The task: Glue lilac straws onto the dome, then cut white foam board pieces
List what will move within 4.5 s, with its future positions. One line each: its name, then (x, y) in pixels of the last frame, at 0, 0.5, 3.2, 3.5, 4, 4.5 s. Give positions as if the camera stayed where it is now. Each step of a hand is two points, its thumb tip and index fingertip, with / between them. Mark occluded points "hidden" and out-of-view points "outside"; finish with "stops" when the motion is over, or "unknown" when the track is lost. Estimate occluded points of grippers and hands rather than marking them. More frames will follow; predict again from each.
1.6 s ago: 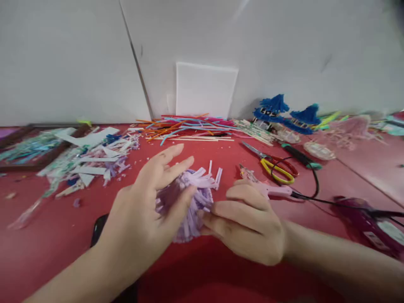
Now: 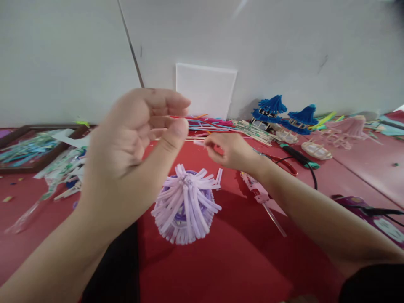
pink hot glue gun: (259, 192) (259, 192) hidden (267, 215) (266, 214) (265, 199)
short lilac pipe-cleaner strip: (202, 144) hidden (162, 147) (161, 147) (161, 145) (166, 148)
left hand: (185, 128)/(189, 106) (201, 156)/(217, 154) (183, 203)/(174, 160) (185, 202)/(173, 157) (179, 204)/(176, 157) (173, 206)/(179, 173)
right hand: (209, 150)/(204, 151) (225, 155)/(222, 153) unknown

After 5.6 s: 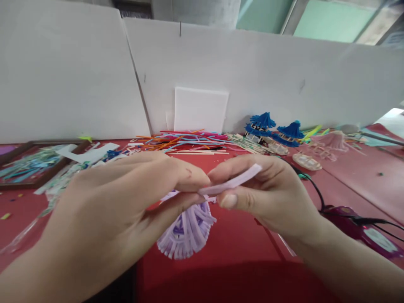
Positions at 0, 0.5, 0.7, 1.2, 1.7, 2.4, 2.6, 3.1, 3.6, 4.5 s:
short lilac pipe-cleaner strip: (232, 183) (224, 200) (218, 203) (205, 207) (202, 209) (199, 209) (198, 209) (199, 209) (200, 208) hidden
right hand: (214, 211)/(211, 184) (207, 221)/(213, 213) (207, 227)/(221, 221) (232, 210)/(218, 221) (222, 227)/(221, 230) (218, 228)/(212, 231) (216, 230)/(210, 231) (213, 227)/(210, 230) (213, 231)/(213, 229) (202, 206)/(205, 201)

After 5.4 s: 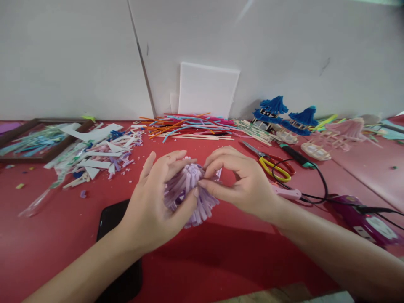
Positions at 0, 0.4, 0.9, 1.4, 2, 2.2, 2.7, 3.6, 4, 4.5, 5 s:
pink hot glue gun: (280, 191) (280, 191) (280, 191) (280, 191) (280, 191) (268, 189) hidden hidden hidden hidden hidden
left hand: (193, 189)/(192, 163) (195, 207)/(186, 161) (198, 214)/(186, 169) (199, 214)/(188, 171) (200, 218)/(185, 163) (190, 202)/(186, 163) (183, 204)/(182, 167) (182, 203)/(179, 168) stops
right hand: (202, 182)/(208, 182) (209, 216)/(210, 200) (214, 206)/(213, 209) (217, 210)/(213, 210) (281, 189)/(273, 178) (286, 198)/(271, 181) (281, 195)/(270, 185) (274, 225)/(270, 219) (271, 218)/(270, 214) (264, 213)/(258, 203) (275, 216)/(268, 206)

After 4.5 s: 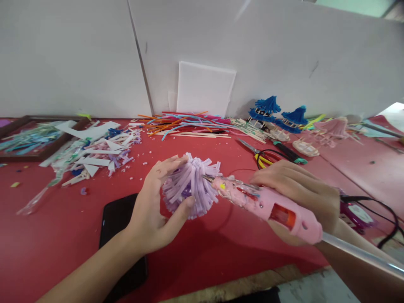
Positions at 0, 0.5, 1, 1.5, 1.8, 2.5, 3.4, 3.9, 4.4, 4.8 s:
pink hot glue gun: hidden (272, 203) (276, 188) (257, 177) (258, 169) stops
short lilac pipe-cleaner strip: hidden hidden hidden hidden hidden (251, 139) (241, 144) (223, 155) (213, 175) (208, 184)
left hand: (187, 197)/(183, 162) (187, 197)/(182, 162) (186, 199)/(181, 163) (175, 191)/(175, 165) (158, 150)/(156, 121) (233, 154)/(229, 108) (225, 139)/(232, 152) (214, 127)/(208, 154) (189, 113)/(202, 114) (188, 167)/(193, 152)
right hand: (261, 200)/(256, 191) (271, 201)/(265, 193) (267, 185)/(261, 175) (270, 175)/(255, 169) (219, 180)/(213, 183) (258, 147)/(258, 152) (232, 155)/(242, 153) (239, 169)/(229, 167) unknown

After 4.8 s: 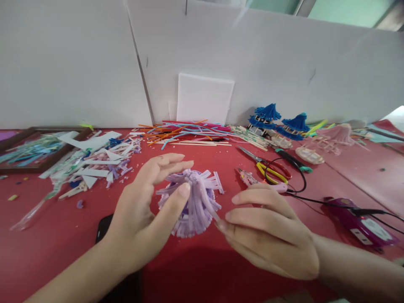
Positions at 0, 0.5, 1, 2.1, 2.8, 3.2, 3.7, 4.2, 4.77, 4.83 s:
left hand: (184, 184)/(190, 166) (190, 189)/(192, 166) (192, 191)/(192, 167) (196, 192)/(193, 168) stops
right hand: (227, 220)/(226, 232) (222, 224)/(214, 231) (219, 223)/(212, 228) (206, 187)/(205, 183) (211, 179)/(205, 185) (215, 177)/(210, 185) (205, 188)/(203, 186) (201, 183)/(201, 181) stops

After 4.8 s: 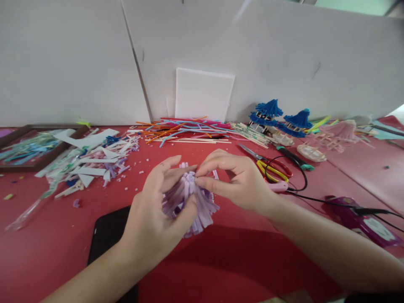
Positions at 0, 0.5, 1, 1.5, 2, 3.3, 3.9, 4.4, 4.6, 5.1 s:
lilac pipe-cleaner dome pavilion: (190, 203) (187, 200) (185, 187) (184, 172) (189, 157) (180, 188) (184, 194) (181, 196) stops
pink hot glue gun: (276, 186) (276, 186) (276, 186) (276, 186) (276, 186) (258, 185) (262, 194) stops
left hand: (192, 195)/(183, 162) (179, 224)/(153, 174) (181, 187)/(152, 155) (189, 163)/(149, 143) (184, 156)/(150, 127) (169, 173)/(168, 144) (194, 178)/(183, 149) (195, 181)/(182, 155) (195, 181)/(183, 157) (188, 180)/(181, 153)
right hand: (197, 182)/(196, 182) (228, 162)/(242, 179) (225, 165)/(223, 164) (207, 185)/(209, 182) (210, 178)/(214, 175) (277, 192)/(260, 175) (250, 192)/(243, 186) (206, 210)/(198, 214) (201, 213)/(197, 218) (199, 213)/(198, 220)

